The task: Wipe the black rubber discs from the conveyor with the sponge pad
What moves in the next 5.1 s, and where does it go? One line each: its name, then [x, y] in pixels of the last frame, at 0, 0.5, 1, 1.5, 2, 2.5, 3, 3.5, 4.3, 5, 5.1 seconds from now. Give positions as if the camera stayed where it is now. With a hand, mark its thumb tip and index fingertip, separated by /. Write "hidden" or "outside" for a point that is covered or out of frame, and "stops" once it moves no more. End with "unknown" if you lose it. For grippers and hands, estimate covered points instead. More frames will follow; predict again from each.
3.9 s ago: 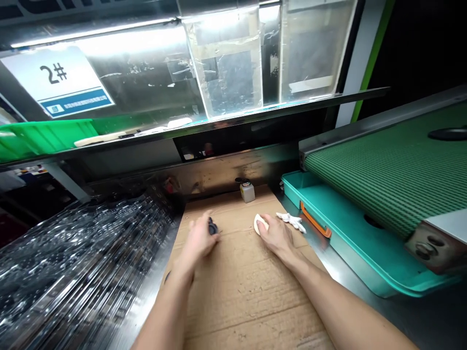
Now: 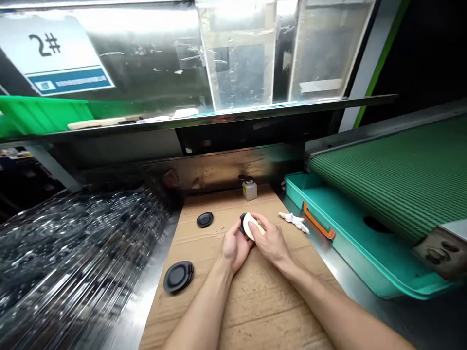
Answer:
white round sponge pad: [251, 227] [249, 217] [250, 216] [257, 219] [250, 245] [250, 231] [246, 226] [259, 217] [261, 234] [245, 230] [254, 218]
black rubber disc: [245, 226] [244, 228] [245, 228] [246, 228] [245, 232] [248, 236] [244, 234] [248, 232] [250, 232] [244, 233] [248, 232]
right hand: [255, 222]/[253, 214] [248, 224]/[251, 214] [250, 221]/[252, 212] [261, 217]/[260, 210] [249, 235]/[247, 236] [253, 225]/[249, 222] [250, 223]/[250, 217] [262, 214]/[262, 212] [258, 232]/[256, 231] [250, 225]/[250, 216] [252, 224]/[252, 215]

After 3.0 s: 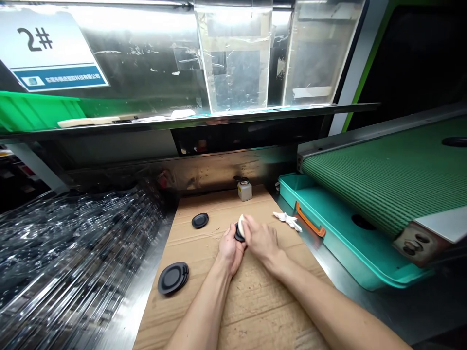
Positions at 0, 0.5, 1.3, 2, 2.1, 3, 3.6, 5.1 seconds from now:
white round sponge pad: [242, 225] [254, 216] [256, 233] [241, 228] [249, 217] [247, 222] [250, 241] [260, 219]
black rubber disc: [239, 232] [243, 231] [245, 231] [239, 232] [243, 230] [243, 231] [244, 231] [256, 232]
left hand: [237, 223]/[243, 220] [237, 222]/[243, 221] [239, 222]/[246, 222] [236, 223]/[243, 221] [237, 223]/[242, 221] [237, 222]/[244, 221] [239, 222]/[245, 221] [268, 238]/[250, 214]
right hand: [245, 222]/[245, 216] [256, 213]/[256, 211] [253, 230]/[251, 229] [245, 224]/[245, 215] [247, 223]/[247, 214] [249, 222]/[246, 217] [248, 231]/[247, 233] [263, 215]/[264, 215]

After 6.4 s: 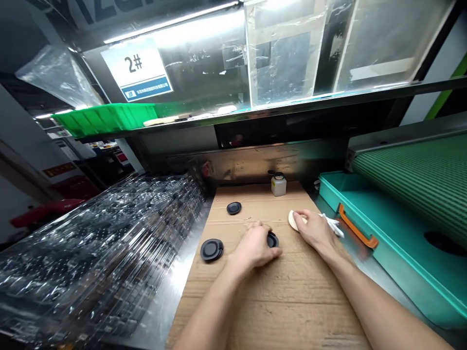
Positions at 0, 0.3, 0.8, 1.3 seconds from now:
black rubber disc: [271, 239] [227, 203] [210, 244] [217, 246]
left hand: [279, 248]/[271, 230] [234, 207]/[229, 197] [215, 252]/[220, 235] [223, 261]/[227, 233]

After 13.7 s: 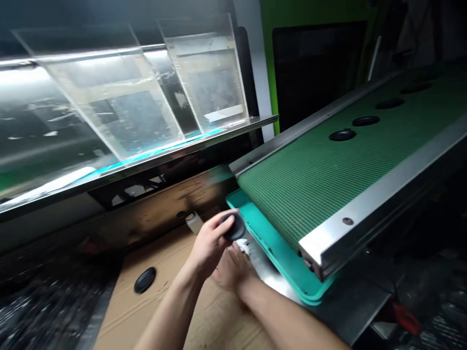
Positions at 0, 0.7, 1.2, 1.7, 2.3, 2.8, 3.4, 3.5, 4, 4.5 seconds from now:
white round sponge pad: hidden [184, 288] [180, 278] [181, 283] [187, 295] [183, 304] [187, 275] [179, 282] [187, 282] [189, 290]
black rubber disc: [233, 227] [175, 294] [177, 292] [178, 289] [182, 289] [182, 288] [184, 286] [181, 292] [183, 289] [183, 287]
left hand: [235, 220]/[239, 211] [169, 284]/[181, 277] [173, 281]/[186, 272] [174, 281]/[184, 273] [174, 282]/[185, 273] [177, 281]/[187, 274] stops

